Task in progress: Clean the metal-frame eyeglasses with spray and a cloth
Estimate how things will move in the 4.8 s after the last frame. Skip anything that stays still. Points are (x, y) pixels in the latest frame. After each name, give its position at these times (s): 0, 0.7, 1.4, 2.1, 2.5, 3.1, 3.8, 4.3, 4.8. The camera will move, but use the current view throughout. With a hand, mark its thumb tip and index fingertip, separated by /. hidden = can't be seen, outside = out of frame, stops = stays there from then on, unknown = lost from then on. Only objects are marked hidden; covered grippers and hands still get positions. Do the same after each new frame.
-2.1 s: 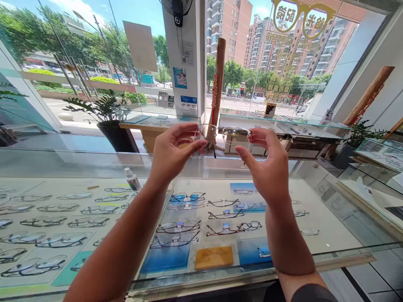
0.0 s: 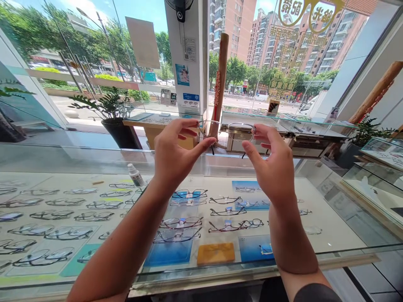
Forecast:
left hand: (216, 140)/(201, 124) (218, 140)/(201, 127) (219, 141)/(196, 128) (214, 138)/(195, 124) (213, 140)/(194, 122) (212, 138)/(193, 121) stops
right hand: (245, 142)/(249, 127) (245, 141)/(250, 126) (246, 141)/(246, 126) (245, 144)/(247, 127) (245, 144)/(245, 128) (245, 143)/(246, 128) (250, 136)/(248, 130) (255, 132)/(250, 130) (255, 133)/(251, 134)

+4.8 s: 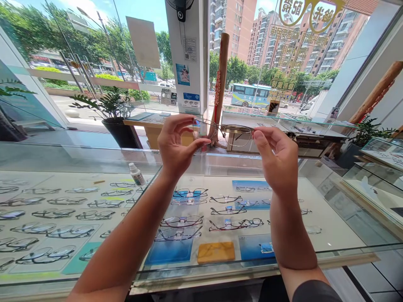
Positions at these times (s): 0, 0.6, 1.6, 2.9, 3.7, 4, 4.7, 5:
dark thin-frame eyeglasses: (222, 132) (223, 133) (224, 133) (220, 148) (233, 161) (235, 166) (235, 173) (229, 184)
left hand: (212, 142)/(191, 119) (214, 142)/(194, 120) (216, 143)/(200, 120) (224, 163)/(217, 133) (236, 165)/(233, 169) (238, 167)/(235, 172) (233, 173)/(231, 173) (228, 182)/(228, 182)
right hand: (256, 132)/(251, 134) (255, 132)/(249, 135) (258, 132)/(254, 135) (233, 151)/(234, 154) (235, 163)/(235, 164) (236, 168)/(235, 168) (256, 161)/(264, 172) (255, 161)/(265, 174)

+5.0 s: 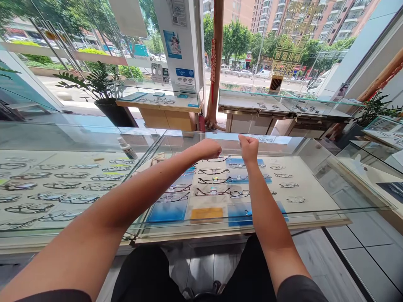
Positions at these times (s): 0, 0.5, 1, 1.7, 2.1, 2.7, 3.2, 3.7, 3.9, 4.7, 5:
dark thin-frame eyeglasses: (216, 159) (214, 163) (205, 163) stops
metal-frame eyeglasses with tag: (172, 198) (172, 198) (172, 198) (173, 193) (173, 183) (201, 145) (201, 147) (207, 140) (207, 140) (202, 141) (186, 133)
left hand: (215, 157)/(215, 157) (212, 161)/(214, 162) (193, 177)/(191, 175) (174, 193)/(171, 191) (174, 184)/(171, 185) (200, 144)/(199, 147) (199, 147)/(197, 150) (197, 145)/(194, 148) (199, 147)/(195, 150) (194, 142)/(192, 146) (187, 138)/(185, 141)
right hand: (239, 135)/(248, 147) (237, 136)/(246, 148) (237, 137)/(246, 149) (233, 139)/(243, 150) (232, 139)/(242, 151) (206, 149)/(207, 146) (202, 154)/(209, 156) (225, 140)/(226, 141) (228, 139)/(229, 137) (212, 150)/(210, 143) (212, 150)/(210, 148)

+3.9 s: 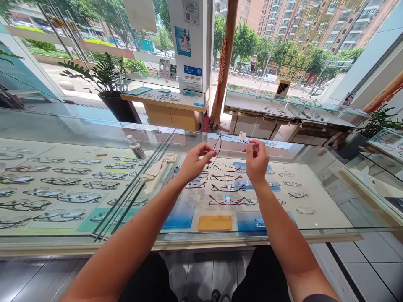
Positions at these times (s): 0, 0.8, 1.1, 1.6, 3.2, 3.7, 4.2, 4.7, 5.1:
metal-frame eyeglasses with tag: (225, 145) (219, 146) (205, 136) (225, 151) (237, 148) (231, 150) (221, 153) (217, 153) (227, 151)
small spray bottle: (136, 148) (136, 148) (136, 148) (136, 148) (164, 140) (193, 150) (203, 156) (205, 156) (211, 157)
left hand: (218, 152)/(212, 154) (213, 146)/(208, 150) (207, 142)/(201, 144) (221, 158)/(217, 160) (170, 125)/(175, 138) (186, 131)/(200, 157) (208, 144)/(208, 159) (210, 146)/(207, 159) (215, 151)/(210, 163)
right hand: (248, 145)/(248, 143) (230, 155)/(227, 148) (229, 156)/(226, 153) (215, 165)/(214, 158) (232, 152)/(227, 152) (228, 153)/(222, 156) (220, 159)/(214, 164) (218, 161)/(212, 166) (228, 153)/(220, 156)

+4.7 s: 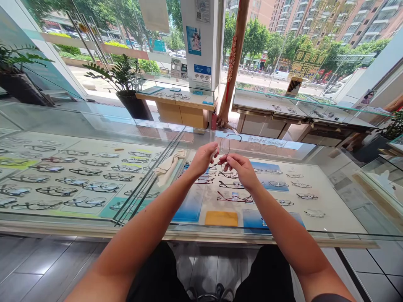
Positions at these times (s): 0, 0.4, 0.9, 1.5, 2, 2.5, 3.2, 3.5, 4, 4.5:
metal-frame eyeglasses with tag: (226, 150) (236, 148) (238, 147) (240, 147) (241, 146) (241, 146) (245, 146) stops
small spray bottle: (214, 152) (220, 153) (222, 158) (196, 137) (153, 137) (155, 138) (159, 141) stops
beige cleaning cloth: (170, 166) (170, 166) (170, 166) (170, 166) (170, 166) (170, 166) (178, 161) (223, 157) (228, 165) (228, 165)
left hand: (220, 142)/(216, 156) (224, 147)/(219, 159) (231, 155)/(221, 164) (205, 135)/(199, 141) (162, 140)/(155, 139) unknown
right hand: (227, 157)/(221, 162) (236, 150)/(229, 153) (240, 148)/(232, 150) (242, 146)/(234, 149) (245, 145)/(237, 148) (246, 145)/(238, 147) (248, 143)/(240, 146) stops

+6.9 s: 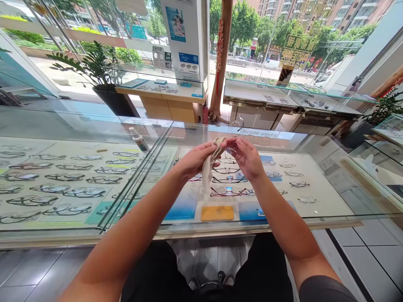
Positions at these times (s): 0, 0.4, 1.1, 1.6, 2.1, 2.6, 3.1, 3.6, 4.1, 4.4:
metal-frame eyeglasses with tag: (235, 134) (242, 131) (256, 126) (250, 128) (244, 132) (233, 137) (228, 137) (230, 137) (232, 137) (234, 136)
beige cleaning cloth: (210, 164) (218, 157) (223, 156) (208, 152) (203, 152) (216, 160) (219, 163) (220, 165) (221, 162) (222, 161)
left hand: (220, 146)/(222, 147) (225, 151)/(225, 153) (216, 148)/(210, 158) (194, 137)/(206, 139) (193, 129)/(202, 131) (210, 144)/(209, 150) (221, 152)/(220, 156) (223, 150)/(217, 155) (228, 153)/(217, 148) (229, 153)/(222, 144)
right hand: (237, 138)/(228, 142) (244, 136)/(234, 138) (261, 128)/(250, 129) (255, 129)/(245, 131) (246, 133)/(238, 135) (235, 138)/(226, 141) (230, 141)/(221, 143) (227, 142)/(218, 143) (229, 141)/(220, 140) (231, 140)/(222, 137)

